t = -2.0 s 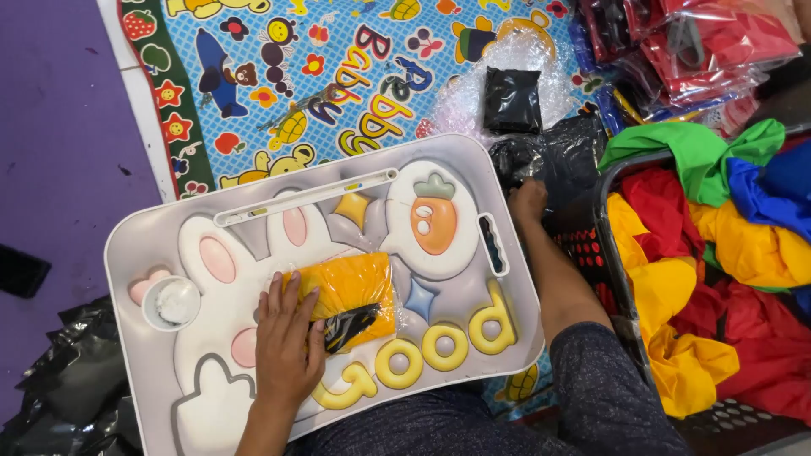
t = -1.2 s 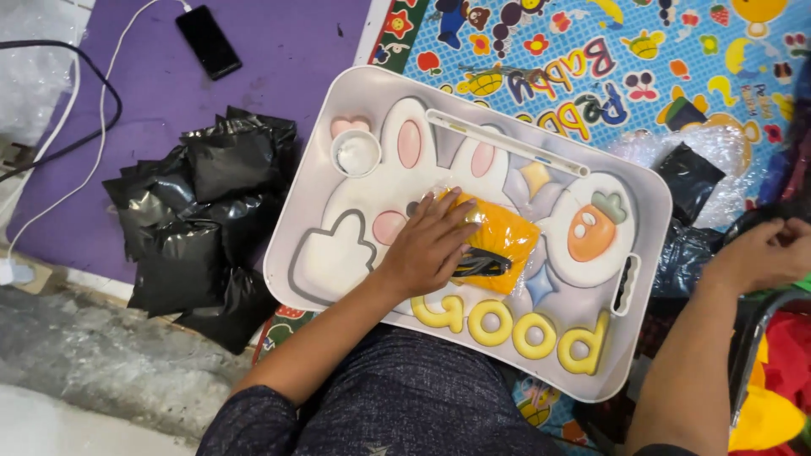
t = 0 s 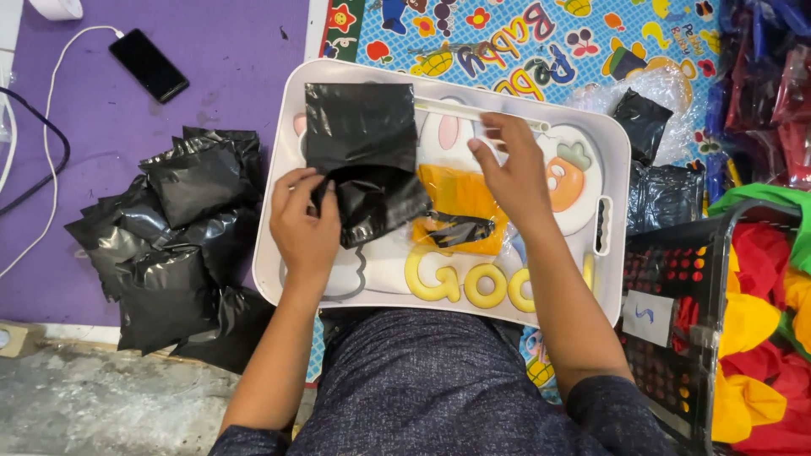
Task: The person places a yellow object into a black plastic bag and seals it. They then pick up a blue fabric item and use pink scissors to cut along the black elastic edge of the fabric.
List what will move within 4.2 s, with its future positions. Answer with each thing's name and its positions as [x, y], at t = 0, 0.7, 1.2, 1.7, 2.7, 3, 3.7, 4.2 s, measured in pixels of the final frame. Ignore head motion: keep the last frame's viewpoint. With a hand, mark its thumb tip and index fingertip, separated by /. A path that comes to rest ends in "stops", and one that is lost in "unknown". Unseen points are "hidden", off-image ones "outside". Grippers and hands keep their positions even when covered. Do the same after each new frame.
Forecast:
yellow fabric item in clear wrapper: [459, 209] [469, 223] [494, 248] [472, 255] [472, 226] [469, 224] [468, 207] [478, 200]
black plastic mailer bag: [362, 158] [327, 150] [363, 145] [412, 147] [404, 158] [394, 157] [388, 156] [402, 152]
left hand: [331, 185]/[327, 183] [334, 206]/[331, 201] [363, 194]/[359, 190] [408, 201]/[406, 199] [415, 244]/[399, 216] [423, 230]/[413, 217] [423, 233]/[408, 213] [427, 224]/[398, 214]
right hand: [474, 140]/[481, 118] [473, 220]/[478, 185] [506, 246]/[517, 200] [487, 251]/[486, 226] [483, 215]/[510, 202] [466, 236]/[499, 196] [442, 222]/[472, 195] [453, 208]/[482, 188]

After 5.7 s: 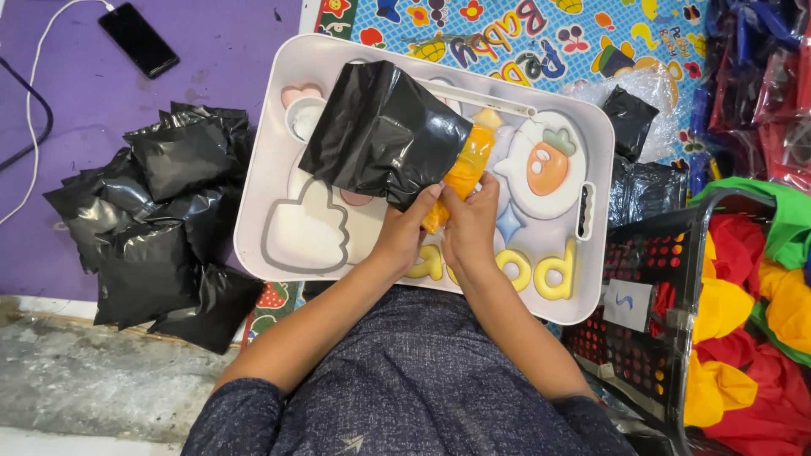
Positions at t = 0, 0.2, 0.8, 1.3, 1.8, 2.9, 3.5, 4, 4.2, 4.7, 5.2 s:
yellow fabric item in clear wrapper: [463, 174] [454, 178] [448, 183] [449, 186] [461, 184] [475, 168] [472, 168] [472, 167] [476, 168] [472, 164] [460, 179]
black plastic mailer bag: [384, 132] [385, 131] [385, 125] [389, 127] [401, 124] [397, 135] [407, 119] [387, 125] [385, 112] [394, 103] [424, 77]
left hand: [445, 182]/[437, 171] [437, 182]/[421, 164] [416, 170]/[408, 153] [412, 161]/[408, 150] [443, 186]/[430, 166] [455, 192]/[449, 185] [431, 214]/[436, 204] [450, 168]/[449, 126] [469, 176]/[481, 138] [466, 186]/[490, 148] [484, 193]/[505, 148]
right hand: [439, 181]/[470, 164] [447, 181]/[457, 164] [448, 184]/[461, 169] [439, 191]/[456, 170] [443, 189]/[458, 171] [452, 177]/[463, 163] [458, 171]/[472, 159] [451, 190]/[463, 171] [455, 194]/[453, 185] [456, 184]/[448, 201] [462, 175]/[458, 167]

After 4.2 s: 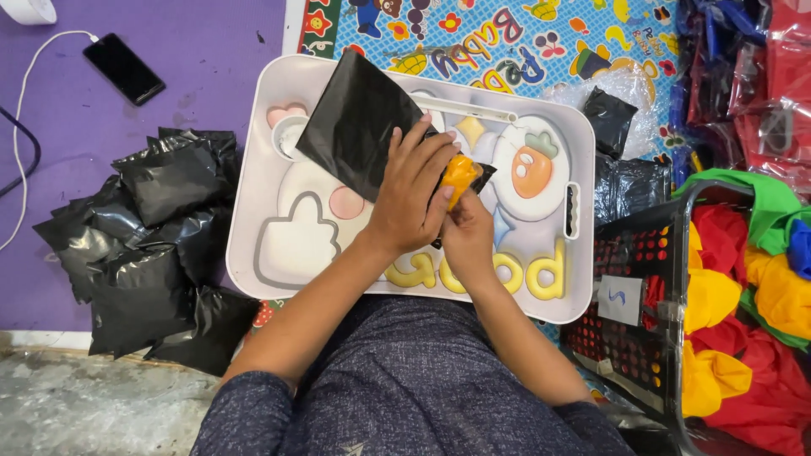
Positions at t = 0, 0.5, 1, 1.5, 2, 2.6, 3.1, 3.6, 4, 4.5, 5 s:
yellow fabric item in clear wrapper: [460, 175] [456, 172] [445, 187] [436, 201] hidden hidden hidden hidden hidden hidden hidden
black plastic mailer bag: [367, 127] [375, 117] [404, 91] [412, 115] [443, 114] [418, 129] [433, 131] [446, 146] [452, 168] [431, 199] [427, 159]
left hand: [451, 184]/[461, 146] [450, 194]/[471, 155] [467, 200]/[485, 155] [438, 170]/[421, 152] [451, 195]/[445, 176] [436, 166]/[430, 142] [447, 184]/[440, 155] [447, 176]/[438, 154] [388, 167]/[385, 140] [393, 192]/[388, 160] [383, 165]/[370, 155]
right hand: [441, 202]/[439, 193] [442, 192]/[435, 209] [448, 182]/[443, 175] [455, 167]/[461, 156] [470, 164]/[478, 152] [456, 175]/[453, 157] [450, 184]/[445, 161] [434, 195]/[427, 169] [452, 217]/[441, 190] [490, 244]/[474, 216] [577, 167]/[593, 157]

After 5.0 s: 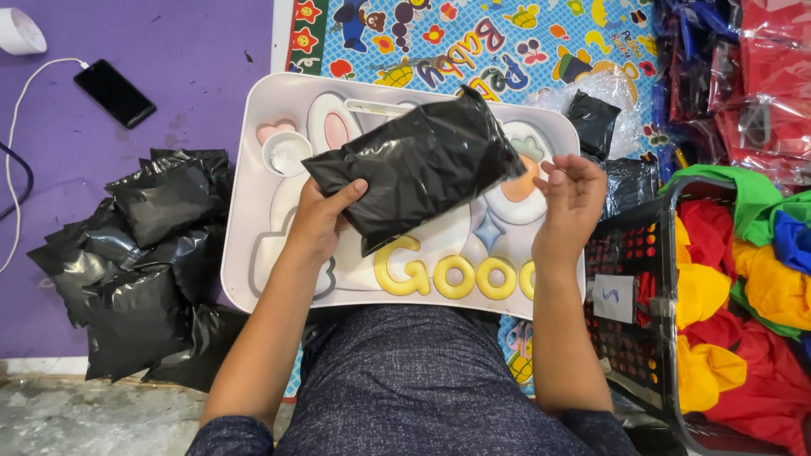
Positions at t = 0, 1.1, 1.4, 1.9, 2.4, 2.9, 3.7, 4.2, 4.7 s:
black plastic mailer bag: [413, 168] [423, 180] [424, 187] [423, 185] [421, 178] [419, 177] [421, 162] [421, 158] [422, 165]
left hand: [370, 177]/[358, 167] [367, 160]/[364, 151] [368, 145]/[351, 134] [378, 101]/[375, 88] [443, 238]/[444, 189] [437, 250]/[431, 193] [425, 238]/[429, 194] [424, 242]/[431, 187] [424, 245]/[429, 194]
right hand: [558, 170]/[573, 160] [455, 225]/[481, 187] [443, 233]/[444, 202] [441, 248]/[440, 218] [428, 246]/[426, 204] [421, 251]/[421, 204] [408, 246]/[415, 183] [409, 242]/[409, 185] [407, 254]/[406, 192]

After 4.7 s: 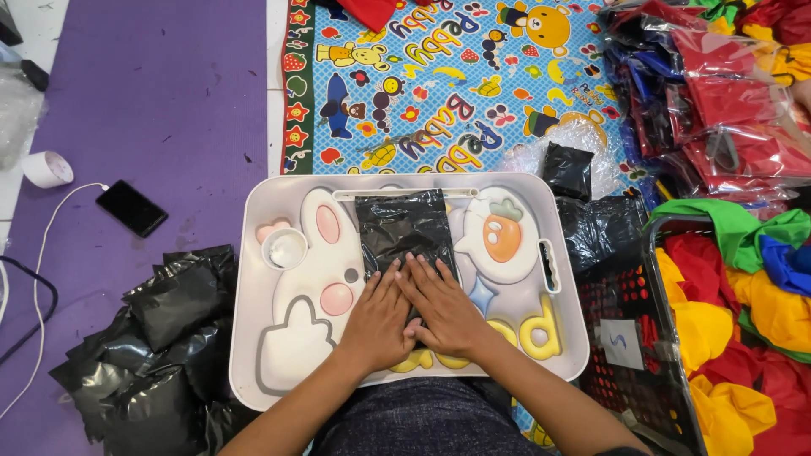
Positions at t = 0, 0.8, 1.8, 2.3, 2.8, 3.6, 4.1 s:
black plastic mailer bag: [405, 250] [404, 256] [409, 277] [406, 265] [413, 265] stops
left hand: [418, 324]/[416, 274] [418, 327]/[414, 279] [393, 406]/[396, 305] [380, 307]/[385, 294] [383, 276]/[367, 271] [416, 266]/[418, 241] [369, 252]/[360, 232]
right hand: [402, 337]/[394, 276] [400, 337]/[394, 280] [439, 341]/[423, 309] [452, 349]/[447, 282] [447, 269]/[458, 249] [421, 276]/[432, 241] [420, 277]/[434, 243]

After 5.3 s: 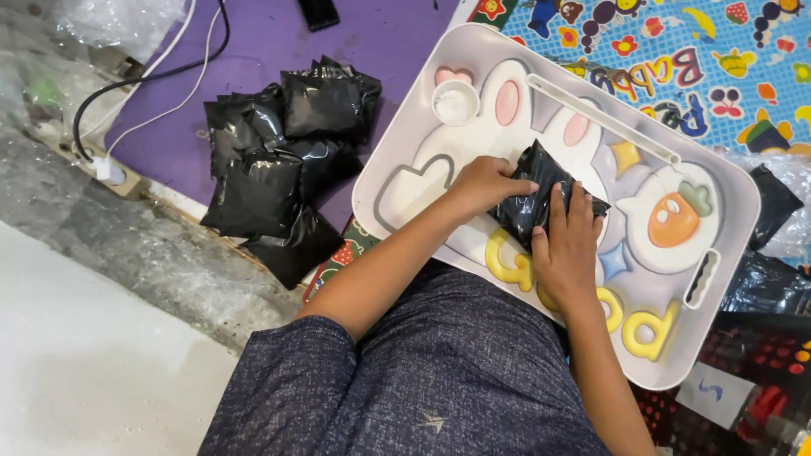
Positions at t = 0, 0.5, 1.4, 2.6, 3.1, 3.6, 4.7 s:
black plastic mailer bag: [545, 196] [310, 73] [384, 147] stops
blue fabric with black elastic edge: outside outside outside outside outside [690, 166] [742, 198]
left hand: [537, 189]/[514, 177] [281, 80]/[280, 72] [278, 126]/[263, 128] [539, 227]/[544, 188] [543, 221]/[547, 185] [458, 155]/[452, 114] [488, 256]/[550, 187]
right hand: [537, 229]/[557, 187] [550, 242]/[576, 209] [543, 258]/[562, 238] outside unknown

